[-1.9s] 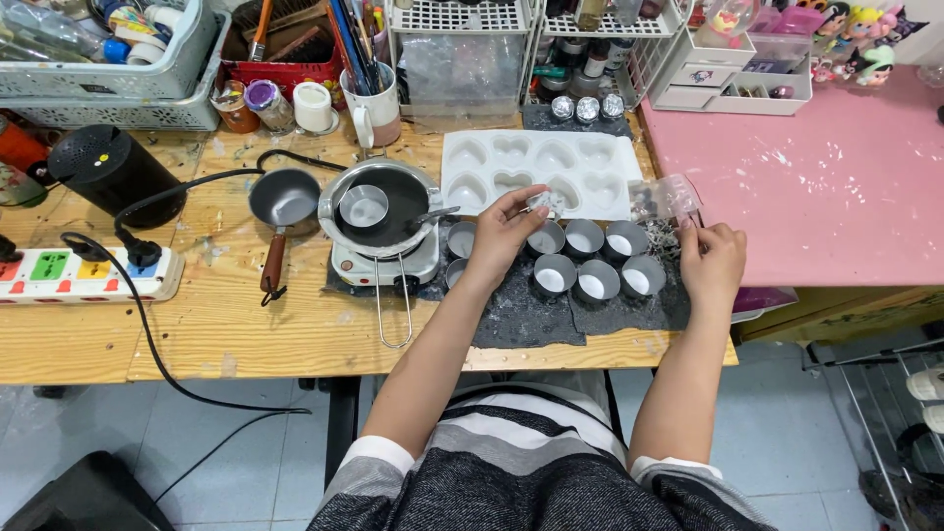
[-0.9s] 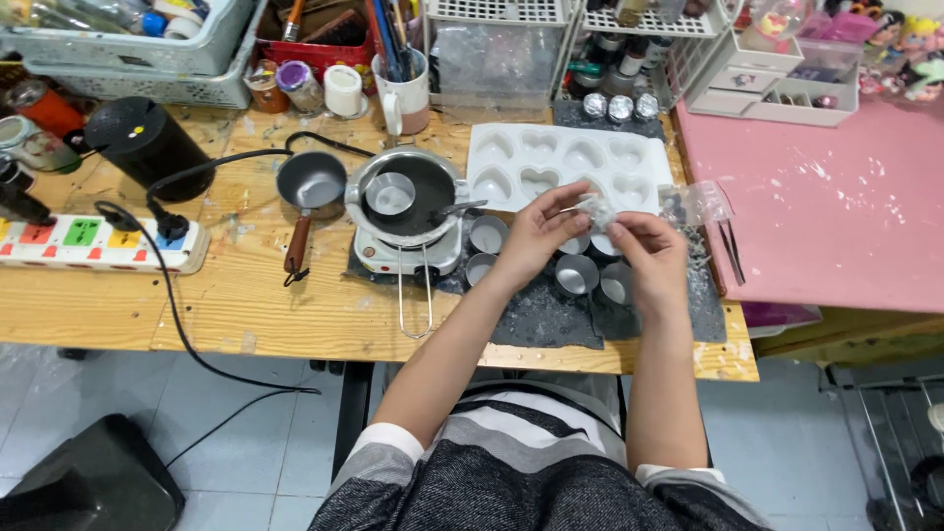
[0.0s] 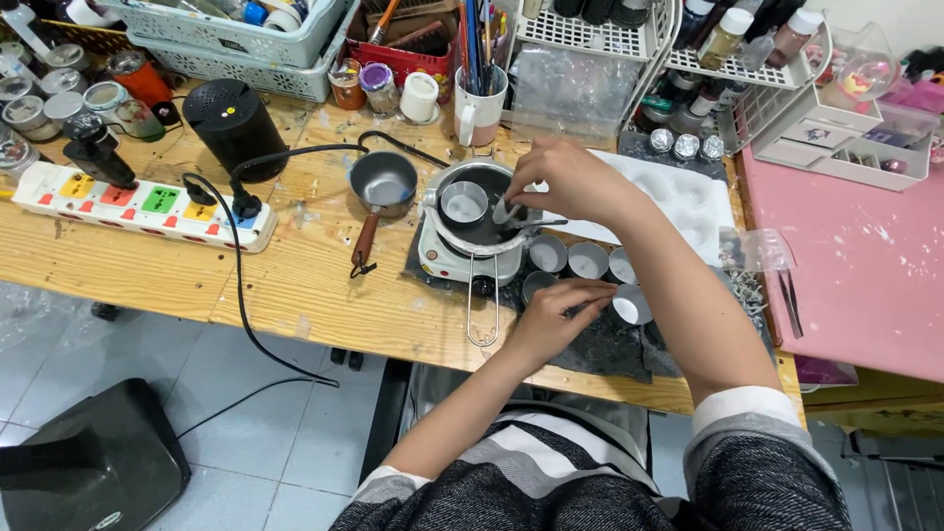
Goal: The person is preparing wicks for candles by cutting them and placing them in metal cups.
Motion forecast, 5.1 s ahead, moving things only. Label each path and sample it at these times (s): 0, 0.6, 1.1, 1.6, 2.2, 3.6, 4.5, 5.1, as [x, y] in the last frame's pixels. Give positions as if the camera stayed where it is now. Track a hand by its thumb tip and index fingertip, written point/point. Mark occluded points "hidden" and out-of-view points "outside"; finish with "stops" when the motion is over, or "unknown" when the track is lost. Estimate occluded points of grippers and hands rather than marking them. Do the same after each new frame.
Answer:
metal spoon: [531, 224] [531, 224] [531, 224] [529, 225] [528, 200] [534, 206] [524, 209] [525, 198]
small metal cup: [463, 204] [463, 204] [463, 204] [463, 204] [463, 204] [505, 221] [497, 214] [486, 214]
left hand: [601, 306]/[614, 291] [622, 291]/[626, 280] [632, 259]/[628, 251] [520, 306]/[541, 309] [481, 285]/[519, 285] [497, 292]/[523, 301] [501, 298]/[525, 304] [503, 299]/[527, 304]
right hand: [518, 205]/[514, 198] [639, 188]/[643, 181] [624, 246]/[620, 236] [547, 242]/[546, 218] [555, 196]/[548, 187] [549, 216]/[548, 208] [535, 218]/[535, 213] [563, 183]/[550, 188]

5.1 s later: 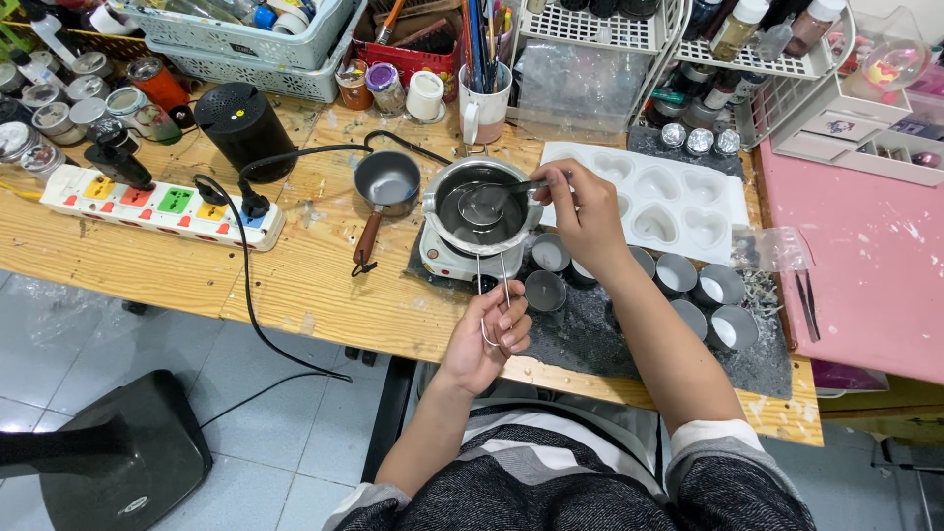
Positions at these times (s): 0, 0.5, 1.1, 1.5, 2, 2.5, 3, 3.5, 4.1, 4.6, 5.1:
metal spoon: [515, 189] [522, 203] [516, 212] [513, 211] [494, 215] [513, 214] [495, 218] [514, 209] [517, 192] [507, 197] [511, 209]
small metal cup: [481, 207] [491, 224] [491, 222] [491, 219] [473, 214] [494, 219] [476, 221] [495, 220] [482, 210] [489, 202] [481, 203]
left hand: [495, 290]/[519, 295] [494, 291]/[517, 296] [495, 290]/[519, 295] [495, 290]/[518, 296] [494, 290]/[517, 296] [494, 289]/[518, 295] [495, 290]/[516, 296] [496, 291]/[518, 295] [505, 274]/[506, 287] [494, 275]/[499, 283] [482, 279]/[493, 276]
right hand: [550, 172]/[539, 177] [555, 192]/[548, 194] [539, 208]/[534, 205] [533, 214]/[530, 210] [513, 224]/[508, 215] [531, 221]/[524, 209] [517, 226]/[510, 217] [530, 224]/[524, 212] [534, 211]/[533, 203] [515, 213]/[515, 206] [525, 212]/[522, 208]

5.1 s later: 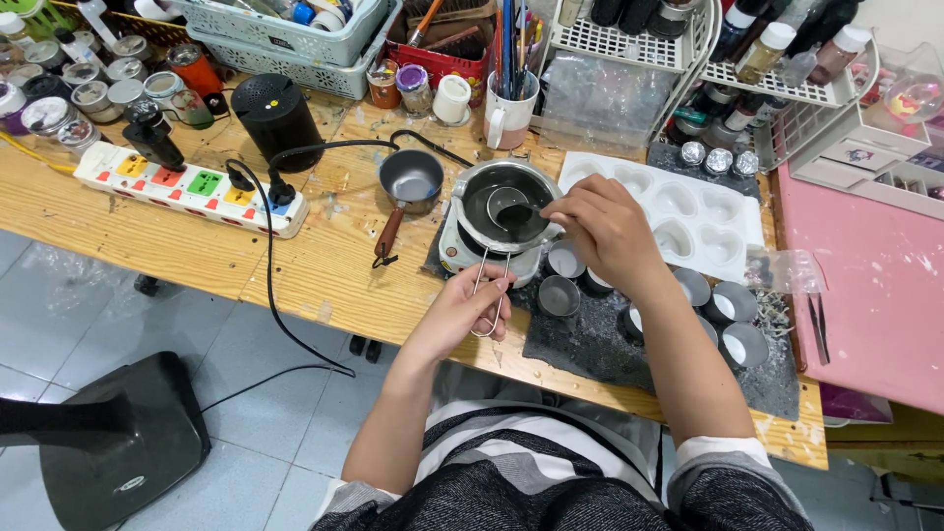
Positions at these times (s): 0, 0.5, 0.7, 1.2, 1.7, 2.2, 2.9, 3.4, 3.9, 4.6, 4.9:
metal spoon: [535, 214] [549, 194] [550, 193] [536, 205] [521, 205] [515, 210] [502, 198] [528, 206] [526, 230] [505, 209] [527, 204]
small metal cup: [507, 207] [512, 216] [509, 216] [512, 213] [501, 217] [494, 215] [493, 214] [498, 219] [499, 230] [495, 226] [499, 218]
left hand: [502, 281]/[512, 279] [505, 305]/[498, 302] [503, 309]/[498, 305] [508, 312]/[505, 305] [523, 313]/[521, 295] [524, 314]/[524, 296] [524, 314]/[523, 295] [526, 317]/[528, 299] [530, 313]/[535, 291] stops
right hand: [553, 217]/[550, 214] [566, 198]/[565, 195] [569, 196]/[568, 195] [549, 208]/[550, 205] [536, 214]/[535, 203] [535, 224]/[529, 214] [514, 190]/[512, 184] [555, 214]/[549, 209] [546, 237]/[540, 226] [520, 199]/[512, 195] [551, 208]/[544, 206]

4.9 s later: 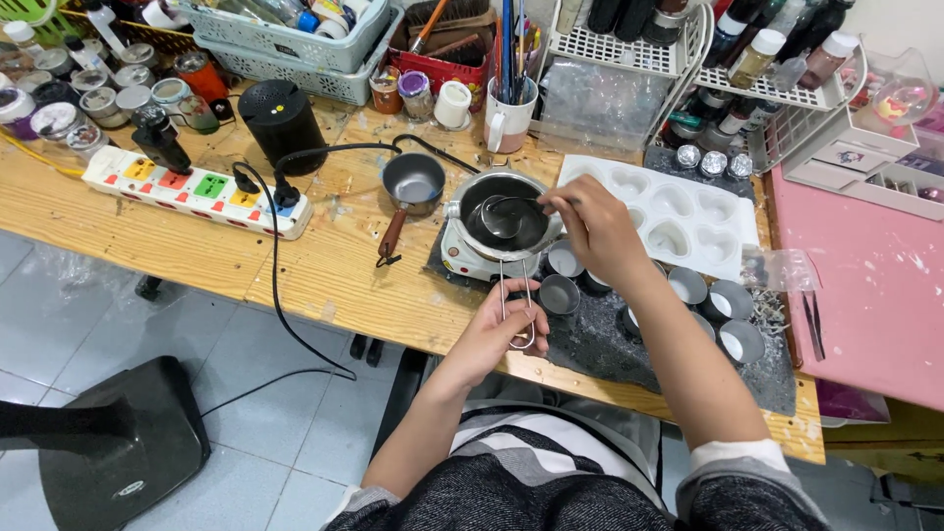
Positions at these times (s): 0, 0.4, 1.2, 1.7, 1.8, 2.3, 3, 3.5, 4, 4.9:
metal tweezers: [813, 324] [813, 324] [813, 324] [813, 324] [813, 324] [813, 324] [820, 317] [849, 344] [662, 240] [539, 233]
metal spoon: [528, 202] [536, 224] [562, 227] [563, 212] [556, 217] [562, 208] stops
right hand: [552, 205]/[545, 203] [563, 259]/[558, 248] [604, 271]/[593, 256] [594, 229]/[588, 225] [583, 217]/[575, 215] [589, 219]/[602, 191] [803, 321]/[836, 318] [840, 349]/[853, 354] [630, 235]/[638, 214] [554, 264]/[530, 241]

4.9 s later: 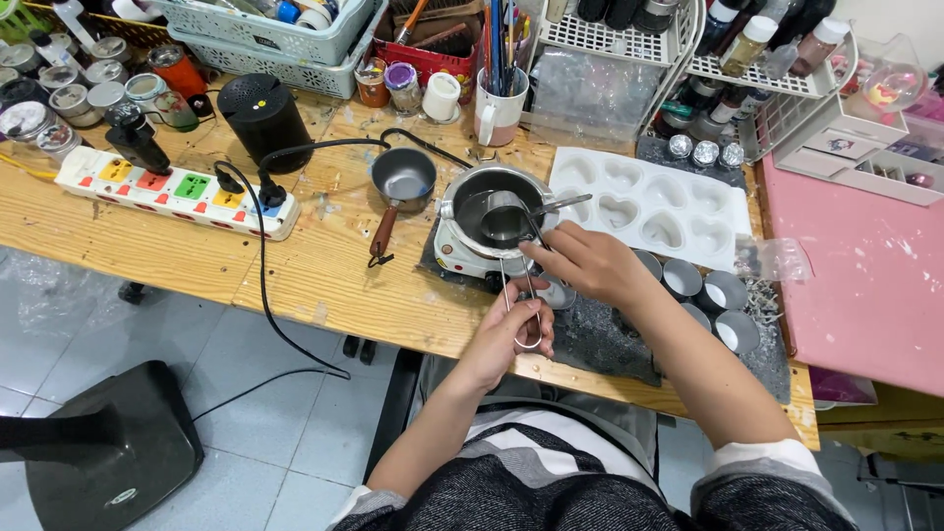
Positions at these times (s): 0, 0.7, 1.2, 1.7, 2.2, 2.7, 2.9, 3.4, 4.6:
metal tweezers: [537, 233] [550, 243] [556, 249] [558, 249] [560, 248] [562, 247] [586, 226] [663, 225] [621, 281]
small metal cup: [504, 215] [517, 229] [525, 230] [527, 229] [529, 228] [531, 225] [534, 206] [589, 219] [596, 299]
right hand: [550, 261]/[526, 239] [564, 274]/[546, 270] [567, 276]/[553, 267] [563, 277]/[556, 265] [565, 275]/[559, 264] [568, 270]/[559, 260] [591, 232]/[581, 220] [656, 219]/[645, 215] [608, 282]/[608, 270]

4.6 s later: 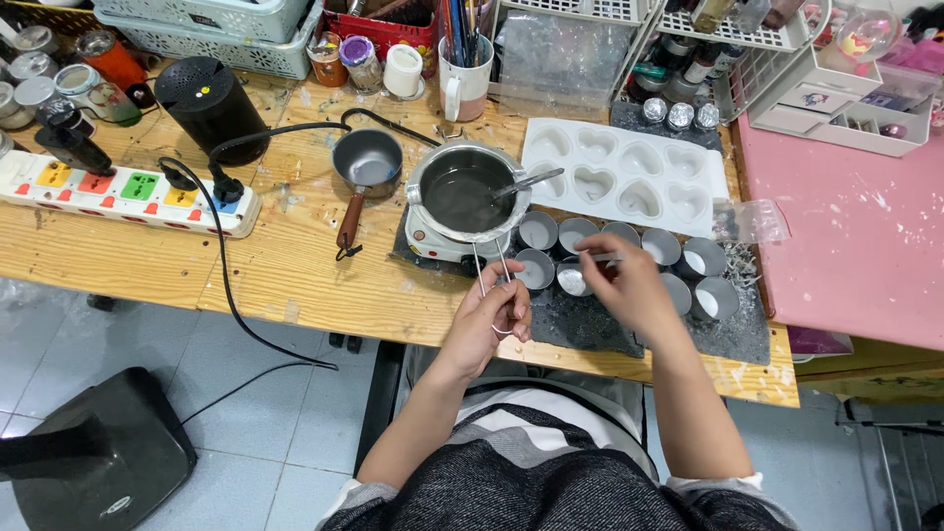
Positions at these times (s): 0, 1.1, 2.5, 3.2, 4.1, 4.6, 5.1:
metal tweezers: [597, 258] [500, 183] [795, 271] stops
small metal cup: [533, 270] [458, 193] [453, 188] [453, 188] [453, 188] [455, 209] [466, 211]
right hand: [586, 258]/[585, 246] [492, 183]/[498, 170] [789, 280]/[798, 284] [774, 267]/[795, 263] [548, 173]/[542, 166] [559, 173]/[557, 174] [567, 178]/[562, 174]

